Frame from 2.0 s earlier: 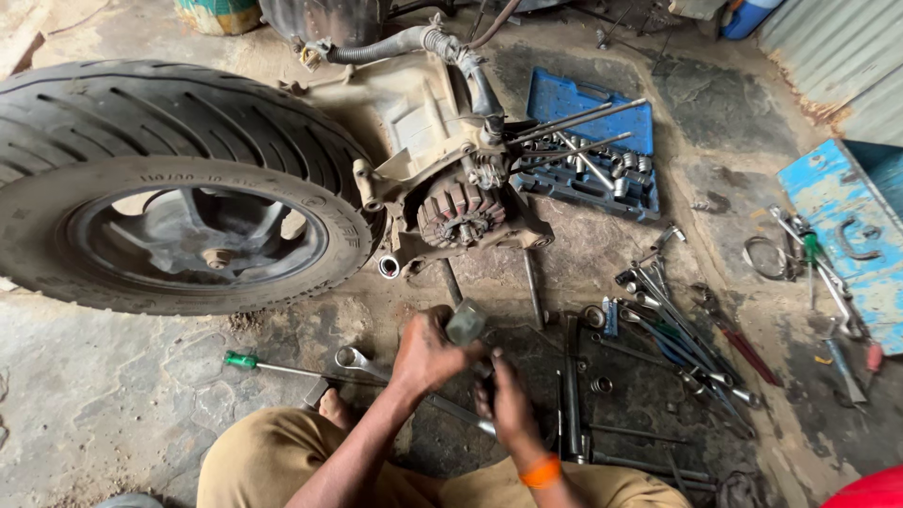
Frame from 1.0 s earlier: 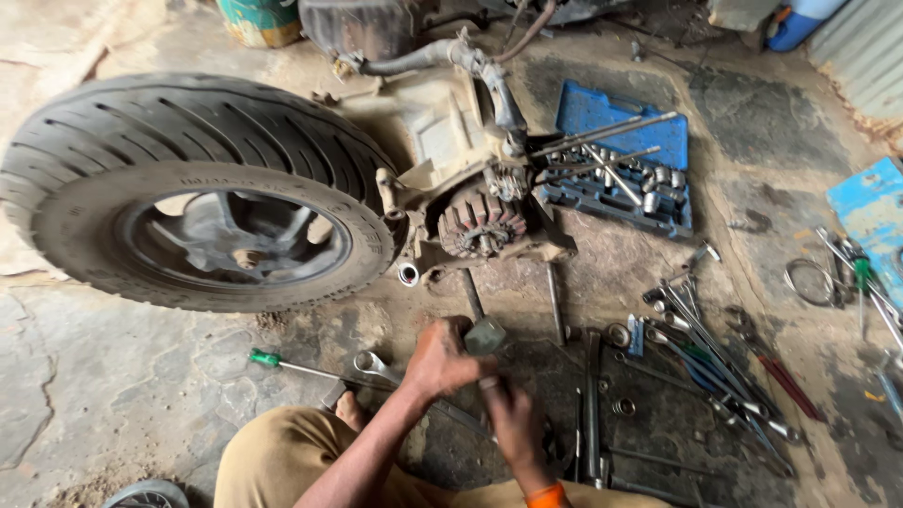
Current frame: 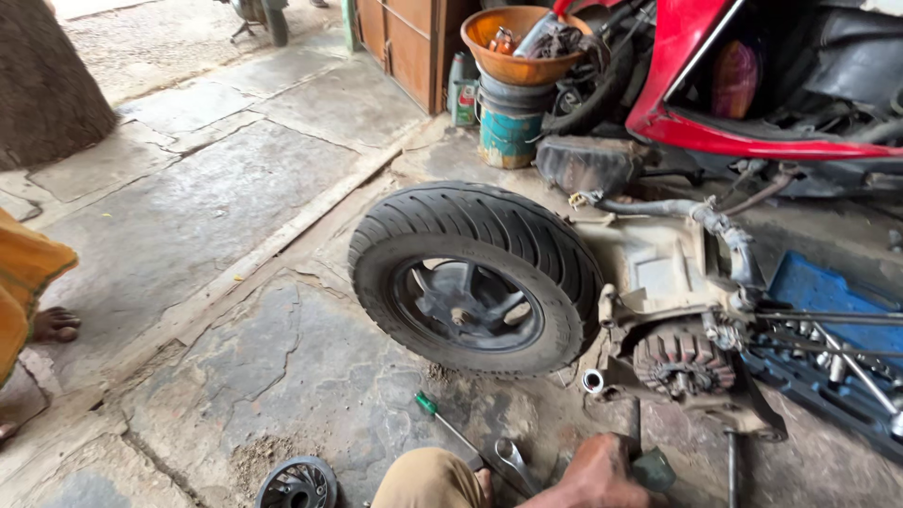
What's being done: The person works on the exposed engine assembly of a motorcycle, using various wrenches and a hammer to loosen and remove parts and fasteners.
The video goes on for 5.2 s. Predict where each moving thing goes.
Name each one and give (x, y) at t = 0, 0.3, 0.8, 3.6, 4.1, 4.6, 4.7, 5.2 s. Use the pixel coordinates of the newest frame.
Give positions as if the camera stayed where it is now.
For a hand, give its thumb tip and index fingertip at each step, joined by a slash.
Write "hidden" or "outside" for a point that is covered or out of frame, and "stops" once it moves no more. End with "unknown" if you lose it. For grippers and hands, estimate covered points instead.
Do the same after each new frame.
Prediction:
metal flywheel rotor: (646, 470) (651, 471) (626, 448) (265, 323) (235, 401) (235, 401) (235, 401) hidden
left hand: (647, 496)/(640, 468) (652, 483)/(639, 459) (623, 478)/(619, 457) (276, 350)/(232, 341) (202, 382)/(135, 391) (428, 373)/(456, 369) (469, 371)/(534, 384) (595, 439)/(611, 468)
right hand: (606, 463)/(610, 465) (596, 441)/(601, 442) outside unknown

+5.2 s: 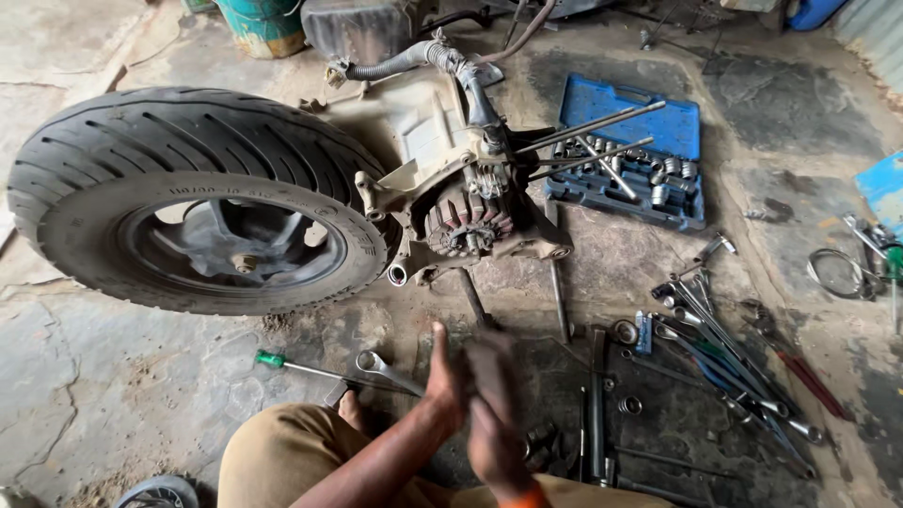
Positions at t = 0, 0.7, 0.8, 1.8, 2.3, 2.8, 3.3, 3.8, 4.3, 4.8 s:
long ring spanner: (420, 391) (420, 391) (420, 391) (420, 391) (456, 401) (473, 401) (477, 406) (536, 409) (692, 465) (647, 459)
left hand: (434, 322)/(467, 336) (507, 359)/(504, 356) (469, 340)/(493, 364) (489, 331)/(478, 309) (496, 206)/(482, 189) (494, 215)/(518, 187) (491, 221)/(511, 182) (461, 290)/(459, 270) (472, 285)/(471, 264) (463, 275)/(458, 254)
right hand: (493, 421)/(510, 357) (613, 410)/(594, 341) (513, 392)/(514, 350) (487, 368)/(486, 382) (452, 402)/(460, 400) (461, 405)/(467, 399) (463, 415)/(470, 399) (524, 418)/(520, 408) (714, 481)/(715, 470) (585, 426)/(607, 428)

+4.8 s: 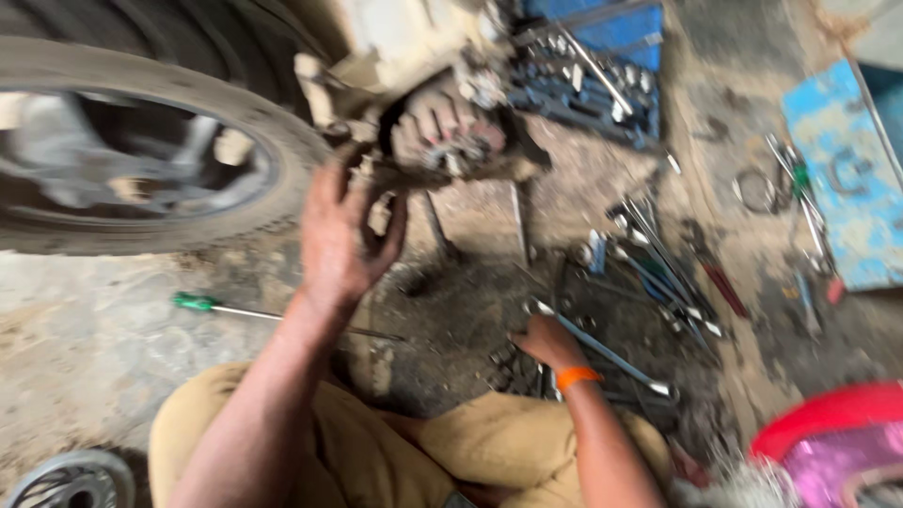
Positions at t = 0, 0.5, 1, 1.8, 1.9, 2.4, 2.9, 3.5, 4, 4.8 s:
Allen key: hidden hidden (446, 239) (466, 221) (480, 221) (462, 189) (455, 183) (456, 181) (456, 178) (447, 190)
left hand: (399, 196)/(391, 169) (380, 188)/(366, 162) (423, 229)/(423, 224) (463, 213)/(460, 219) (456, 209)/(458, 215) (461, 199)/(472, 210) (456, 193)/(473, 189) (410, 177)/(431, 192) (420, 182)/(435, 202) (415, 203)/(410, 187)
right hand: (511, 338)/(530, 337) (508, 357)/(517, 342) (468, 240)/(468, 229) (493, 246)/(492, 230) (511, 241)/(512, 230) (488, 199)/(491, 187) (466, 193)/(473, 180) (429, 223)/(424, 190) (471, 190)/(457, 199) (473, 183)/(468, 190)

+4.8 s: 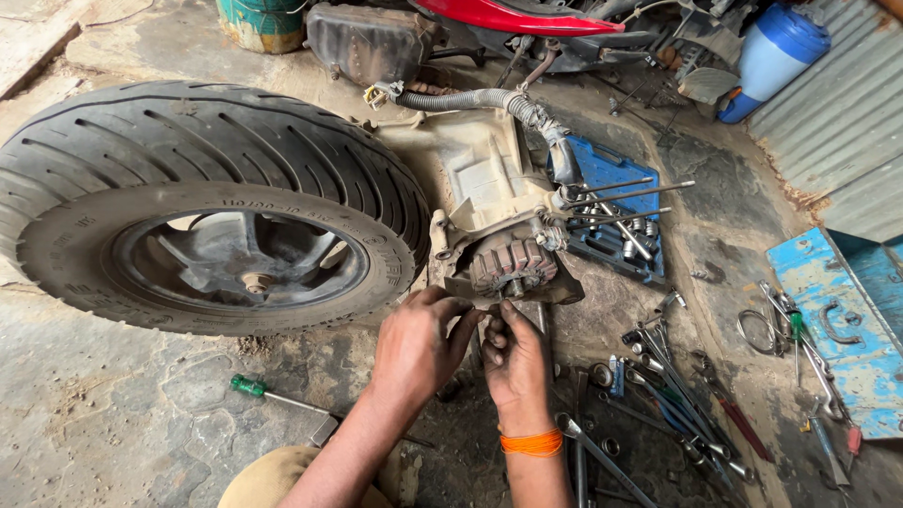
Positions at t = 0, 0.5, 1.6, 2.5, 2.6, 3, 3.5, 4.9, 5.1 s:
long ring spanner: (621, 476) (621, 476) outside outside stops
T-handle socket wrench: hidden hidden hidden hidden hidden (575, 464) (521, 471) (308, 306) (310, 302)
left hand: (469, 321)/(465, 307) (474, 344)/(478, 305) (462, 336)/(478, 314) (490, 324)/(483, 291) (486, 322)/(476, 289) (472, 320)/(460, 295) (448, 485)/(463, 452) (169, 212)/(166, 242) (161, 210)/(159, 245)
right hand: (510, 307)/(505, 312) (510, 310)/(502, 307) (593, 472)/(597, 469) (546, 461)/(548, 470) (548, 473)/(553, 478) (579, 446)/(591, 458) (521, 461)/(507, 450) (487, 325)/(488, 306) (487, 324)/(488, 307)

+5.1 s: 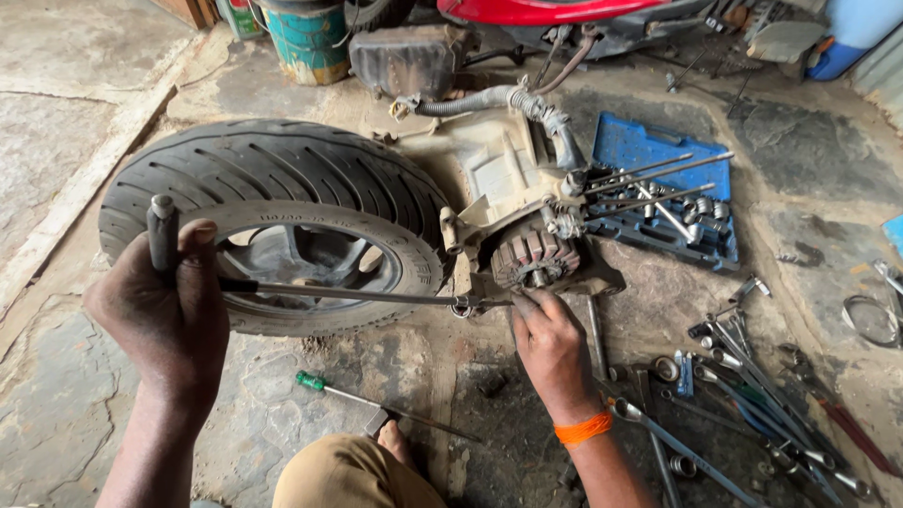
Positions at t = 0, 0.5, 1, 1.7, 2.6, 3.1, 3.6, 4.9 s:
Allen key: (505, 301) (506, 302) (505, 300) (536, 296) (529, 310) (545, 294) (538, 308) (525, 302)
T-handle socket wrench: (317, 292) (329, 298) (344, 318) (385, 338) (328, 393) (347, 408) (343, 417) (343, 417)
left hand: (200, 225)/(206, 254) (217, 238)/(229, 271) (314, 325)/(271, 296) (370, 355)/(352, 348) (318, 407)/(298, 418) (336, 420)/(317, 428) (514, 325)/(489, 356) (514, 306)/(534, 319)
right hand: (516, 312)/(516, 295) (513, 312)/(514, 295) (516, 308)/(516, 293) (522, 308)/(519, 304) (498, 322)/(503, 322) (567, 322)/(566, 290) (561, 319)/(556, 320) (497, 325)/(496, 328)

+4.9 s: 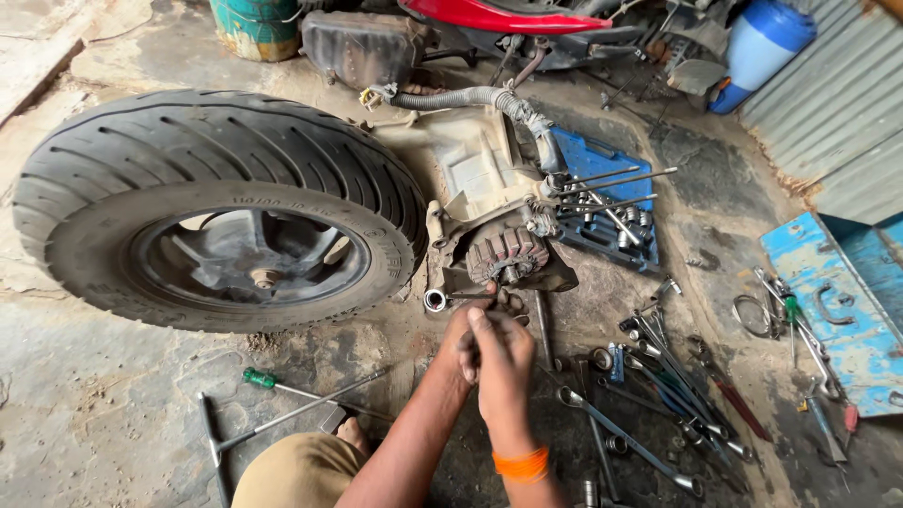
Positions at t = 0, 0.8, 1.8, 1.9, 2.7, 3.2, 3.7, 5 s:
Allen key: (491, 294) (491, 302) (502, 288) (501, 287) (486, 308) (486, 306) (501, 290) (519, 302)
left hand: (477, 298)/(495, 311) (468, 301)/(489, 302) (512, 287)/(509, 307) (514, 287)/(512, 309) (513, 327)/(544, 338) (474, 331)/(491, 332) (475, 321)/(492, 321) (509, 289)/(506, 303)
right hand: (471, 313)/(468, 316) (461, 309)/(464, 304) (526, 307)/(517, 306) (527, 306)/(519, 306) (456, 327)/(457, 327) (464, 316)/(473, 318) (493, 315)/(502, 288) (538, 299)/(537, 295)

